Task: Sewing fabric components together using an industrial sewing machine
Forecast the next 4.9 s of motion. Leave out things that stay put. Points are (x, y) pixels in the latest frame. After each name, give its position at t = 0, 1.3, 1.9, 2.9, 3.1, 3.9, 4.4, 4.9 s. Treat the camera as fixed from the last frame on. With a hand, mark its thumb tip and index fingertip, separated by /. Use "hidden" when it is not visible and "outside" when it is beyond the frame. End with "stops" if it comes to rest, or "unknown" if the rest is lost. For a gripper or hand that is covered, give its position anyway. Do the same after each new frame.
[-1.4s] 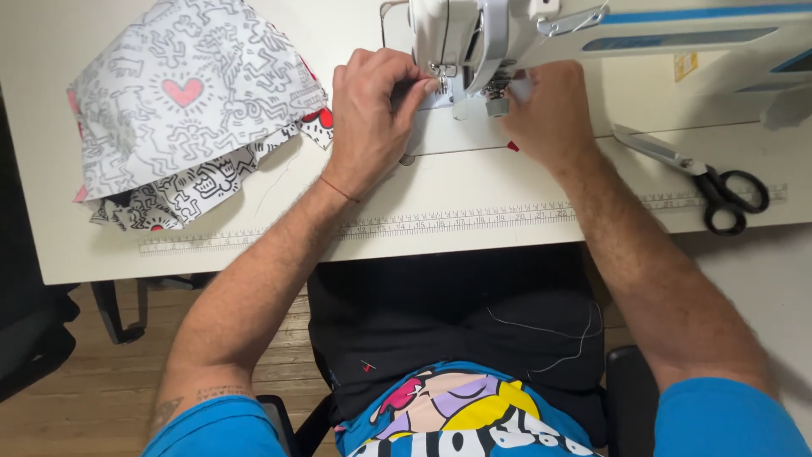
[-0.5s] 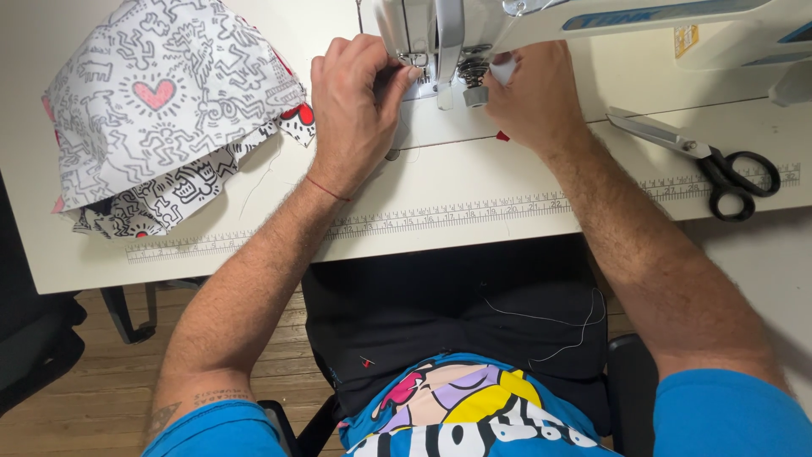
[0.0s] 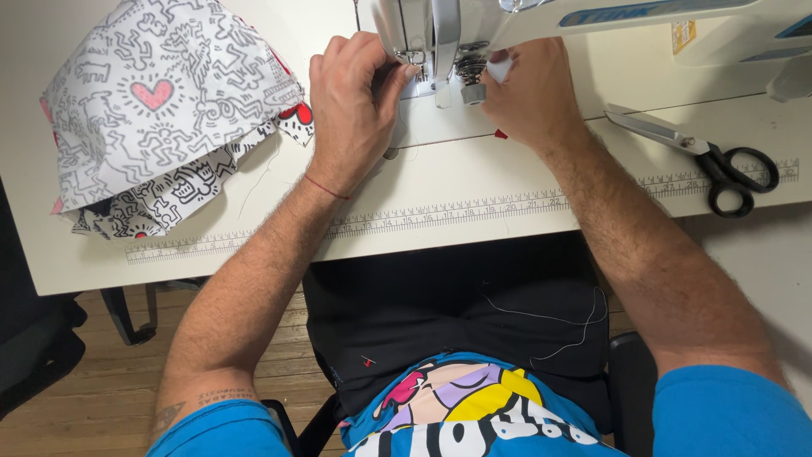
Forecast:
left hand: (412, 63)/(400, 69) (412, 63)/(396, 72) (415, 64)/(393, 76) (404, 72)/(391, 77) (410, 62)/(393, 90) (401, 76)/(379, 76) (411, 77)/(385, 80) (406, 77)/(384, 82)
right hand: (489, 74)/(515, 100) (486, 75)/(502, 102) (464, 83)/(486, 84) (470, 77)/(499, 83) (503, 93)/(488, 56) (545, 153)/(547, 108) stops

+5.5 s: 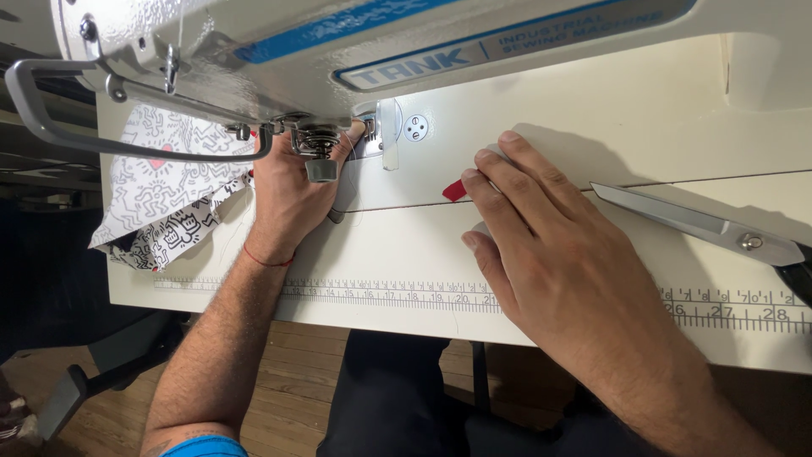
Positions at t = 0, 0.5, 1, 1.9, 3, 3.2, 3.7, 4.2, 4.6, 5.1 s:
left hand: (356, 126)/(339, 136) (332, 134)/(323, 157) (346, 127)/(338, 133) (248, 128)/(246, 127) (368, 241)/(366, 154) (367, 240)/(361, 153) (365, 241)/(349, 163) (317, 250)/(313, 234) (230, 209)/(216, 182) (205, 176)/(198, 163)
right hand: (468, 236)/(468, 176) (442, 186)/(437, 139) (442, 119)/(440, 145) (410, 212)/(408, 214) (481, 50)/(452, 52) outside outside outside outside outside

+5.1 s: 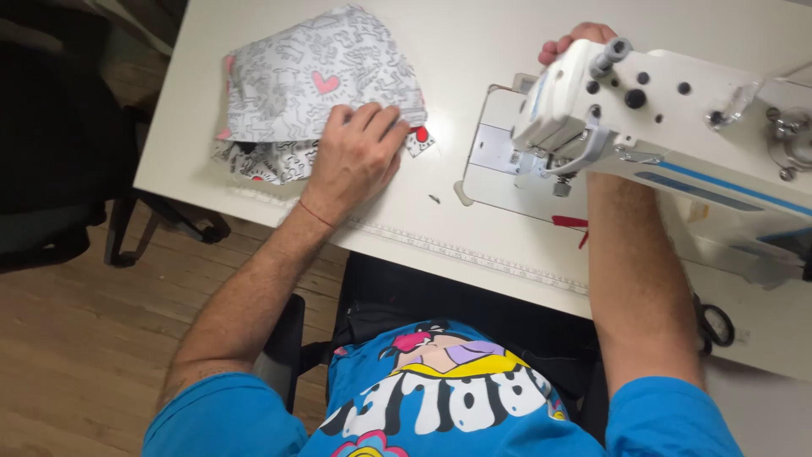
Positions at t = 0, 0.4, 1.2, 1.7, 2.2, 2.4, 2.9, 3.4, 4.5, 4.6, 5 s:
patterned white fabric piece with red lining: (320, 94) (320, 94) (320, 94) (360, 168) (425, 267) (431, 311) (439, 339) (452, 331) (441, 333) (442, 333) (449, 330)
left hand: (396, 133)/(403, 123) (401, 158)/(403, 154) (411, 215)/(417, 208) (424, 235)/(436, 219) (380, 378)/(388, 334) outside/(390, 435) outside/(450, 437) (450, 437)/(434, 361) (472, 435)/(447, 382) (465, 414)/(455, 388) (472, 396)/(466, 389)
right hand: (620, 78)/(598, 62) (573, 69)/(561, 72) (581, 142)/(582, 159) (458, 253)/(481, 205) (470, 316)/(474, 288) (482, 372)/(487, 335) (495, 379)/(520, 358) (491, 363)/(496, 330) (478, 383)/(483, 350) (480, 379)/(488, 352) (484, 363)/(497, 351)

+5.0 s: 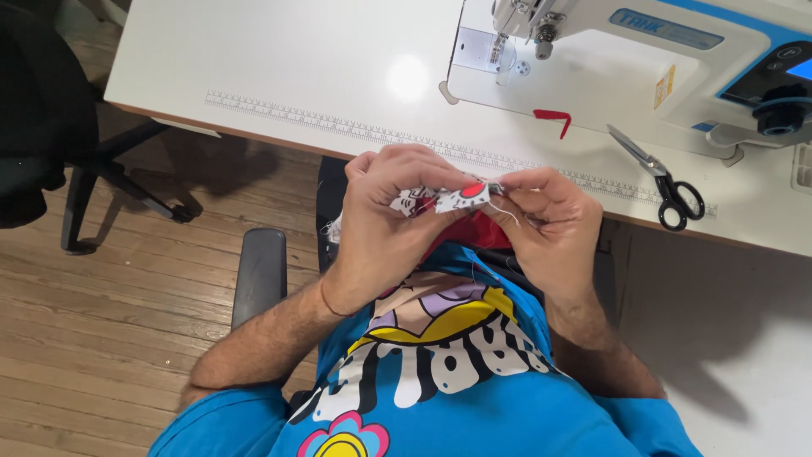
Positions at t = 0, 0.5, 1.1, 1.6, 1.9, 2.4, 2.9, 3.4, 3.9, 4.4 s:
patterned white fabric piece with red lining: (444, 216) (449, 214) (445, 206) (444, 201) (447, 198) (450, 200) (449, 202) (450, 191) (449, 187) (452, 169)
left hand: (477, 209)/(473, 189) (480, 193)/(466, 176) (449, 199)/(476, 181) (470, 172)/(453, 158) (469, 163)/(447, 161) (468, 172)/(439, 144) (472, 180)/(442, 143) (501, 213)/(474, 114) (482, 146)/(449, 111) (492, 124)/(458, 100)
right hand: (484, 201)/(495, 185) (485, 202)/(488, 180) (481, 194)/(494, 173) (483, 188)/(490, 168) (486, 185)/(494, 160) (481, 192)/(490, 165) (490, 181)/(495, 170) (502, 171)/(506, 152) (498, 157)/(495, 149) (506, 146)/(500, 146)

